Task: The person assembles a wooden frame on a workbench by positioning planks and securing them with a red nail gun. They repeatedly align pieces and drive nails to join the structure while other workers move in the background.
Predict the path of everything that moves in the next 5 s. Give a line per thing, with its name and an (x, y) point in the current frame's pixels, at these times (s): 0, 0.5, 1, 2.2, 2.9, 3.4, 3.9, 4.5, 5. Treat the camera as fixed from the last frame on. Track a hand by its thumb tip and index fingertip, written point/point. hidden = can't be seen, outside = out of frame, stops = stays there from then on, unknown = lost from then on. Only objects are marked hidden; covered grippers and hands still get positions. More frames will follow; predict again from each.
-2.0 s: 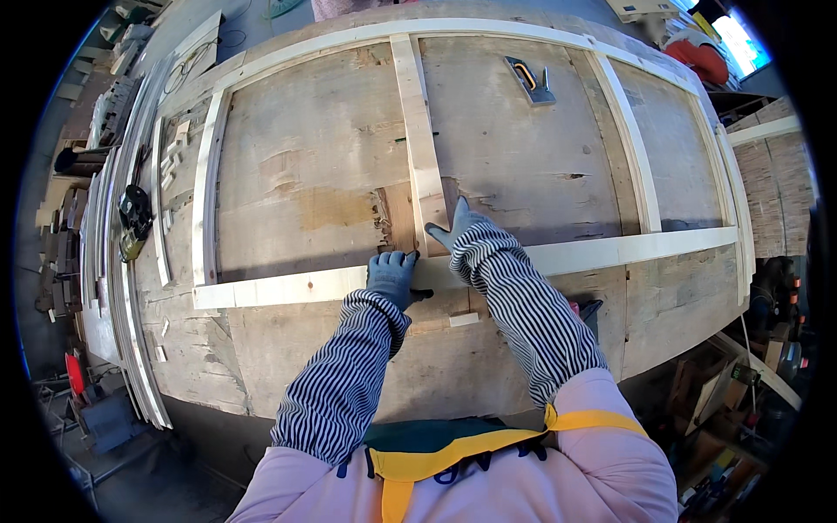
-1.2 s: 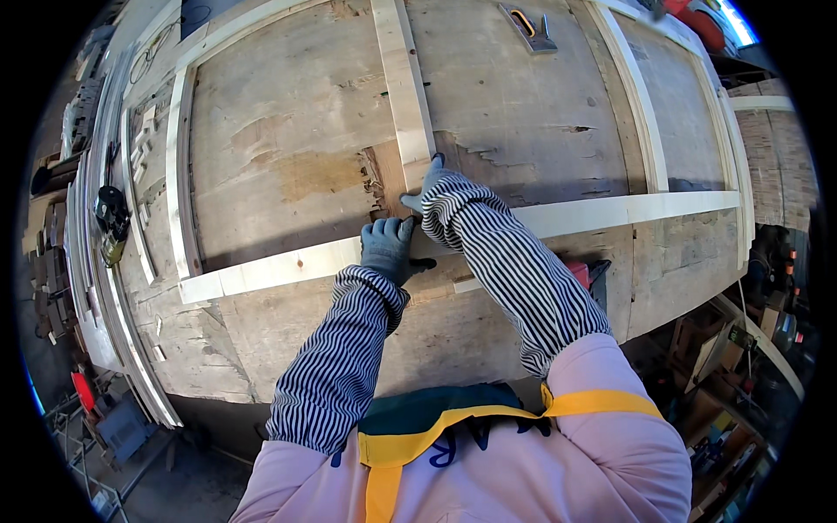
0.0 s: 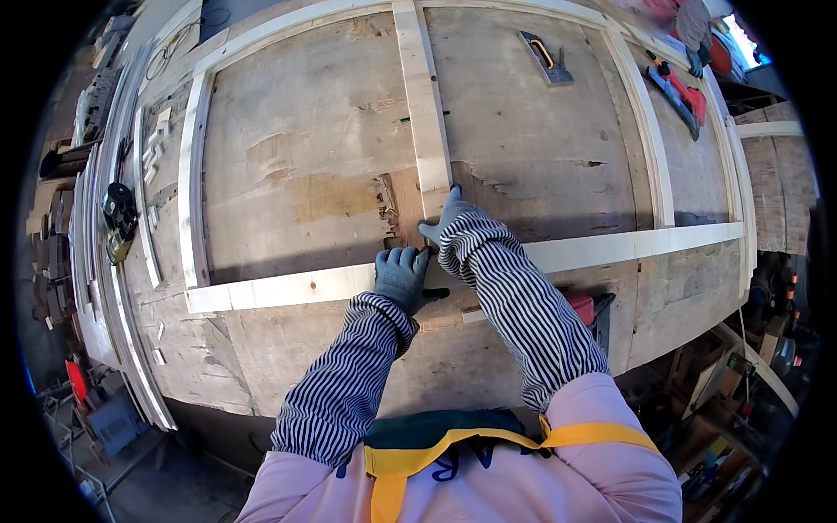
red pneumatic nail gun: (587, 310) (587, 310) (587, 310) (570, 332) (596, 337) (479, 77) (432, 62) (487, 71) (610, 330)
right hand: (422, 228)/(461, 189) (430, 225)/(467, 190) (425, 226)/(463, 192) (590, 327)/(615, 310) (582, 378)/(607, 342) (478, 127)/(480, 124) (423, 78)/(427, 83) (471, 105)/(478, 99) (591, 358)/(622, 333)

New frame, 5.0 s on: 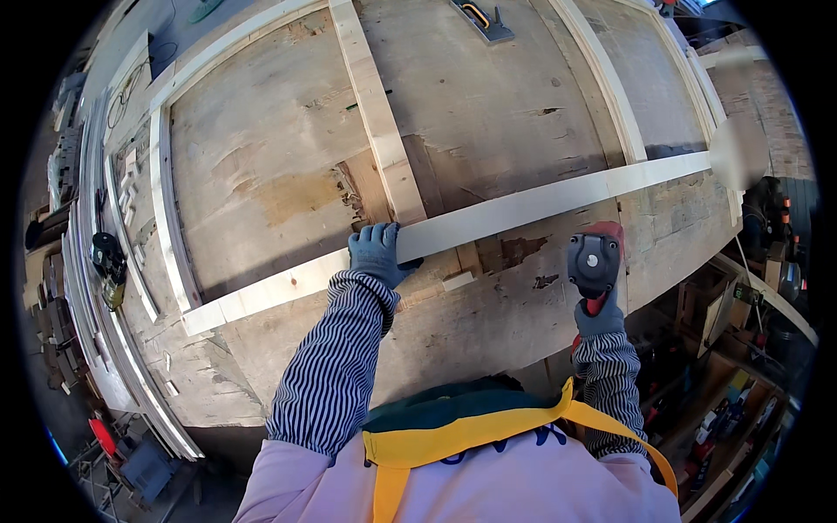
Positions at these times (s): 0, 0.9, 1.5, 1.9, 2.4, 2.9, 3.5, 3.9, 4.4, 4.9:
red pneumatic nail gun: (595, 272) (553, 308) (537, 276) (459, 210) (454, 207) (486, 235) (450, 200) (467, 195) (506, 261) (487, 277)
right hand: (582, 304)/(610, 274) (539, 337)/(556, 304) (522, 319)/(519, 292) (457, 240)/(458, 234) (446, 243)/(451, 234) (476, 283)/(471, 249) (445, 233)/(448, 223) (453, 231)/(455, 223) (500, 303)/(489, 271) (478, 315)/(482, 275)

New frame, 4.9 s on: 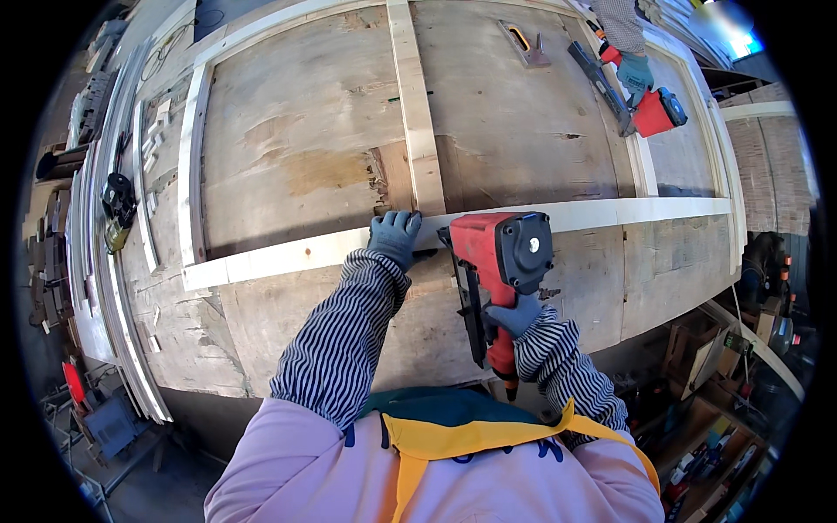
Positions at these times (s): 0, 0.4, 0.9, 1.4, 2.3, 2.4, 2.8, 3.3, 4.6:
red pneumatic nail gun: (498, 275) (495, 275) (484, 276) (561, 303) (688, 301) (687, 297) (693, 276) (692, 240) (699, 292)
left hand: (430, 256)/(415, 215) (434, 257)/(419, 217) (432, 257)/(421, 217) (419, 252)/(407, 212) (632, 225)/(628, 190) stops
right hand: (483, 312)/(491, 278) (485, 314)/(493, 282) (472, 315)/(483, 289) (548, 339)/(552, 325) (678, 318)/(679, 300) (678, 314)/(678, 298) (683, 299)/(681, 279) (687, 262)/(686, 261) (694, 314)/(695, 302)

